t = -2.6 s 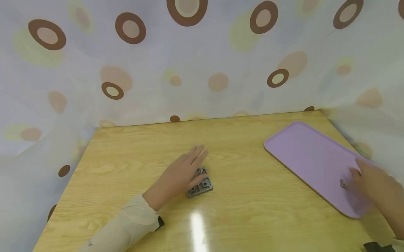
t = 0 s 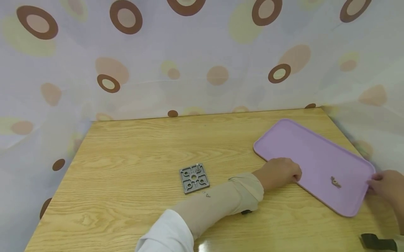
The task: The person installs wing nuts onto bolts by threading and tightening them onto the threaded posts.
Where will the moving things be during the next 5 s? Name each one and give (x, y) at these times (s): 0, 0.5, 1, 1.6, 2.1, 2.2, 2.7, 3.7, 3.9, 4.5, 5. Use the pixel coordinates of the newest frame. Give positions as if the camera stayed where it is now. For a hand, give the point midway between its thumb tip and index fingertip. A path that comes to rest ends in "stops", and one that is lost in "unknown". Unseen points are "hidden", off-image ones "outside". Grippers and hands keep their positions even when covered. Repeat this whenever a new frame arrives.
purple plastic tray: (314, 163) (297, 159) (277, 153) (257, 145) (245, 141) (243, 140) (232, 138) (223, 137) stops
left hand: (298, 179) (285, 175) (271, 170) (256, 164) (247, 161) (246, 161) (239, 160) (233, 160) (233, 161) (211, 159) (200, 170)

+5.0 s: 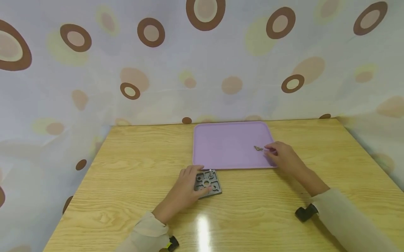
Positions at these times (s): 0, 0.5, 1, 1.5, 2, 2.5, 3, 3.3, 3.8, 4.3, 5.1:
metal wing nut: (258, 148) (258, 148) (258, 148) (257, 147) (255, 148) (251, 151) (242, 165) (232, 169) (221, 170) stops
left hand: (212, 174) (214, 179) (214, 182) stops
right hand: (267, 150) (264, 149) (264, 149) (263, 148) (261, 148) (258, 152) (249, 165) (240, 168) (229, 168) (227, 168) (225, 168)

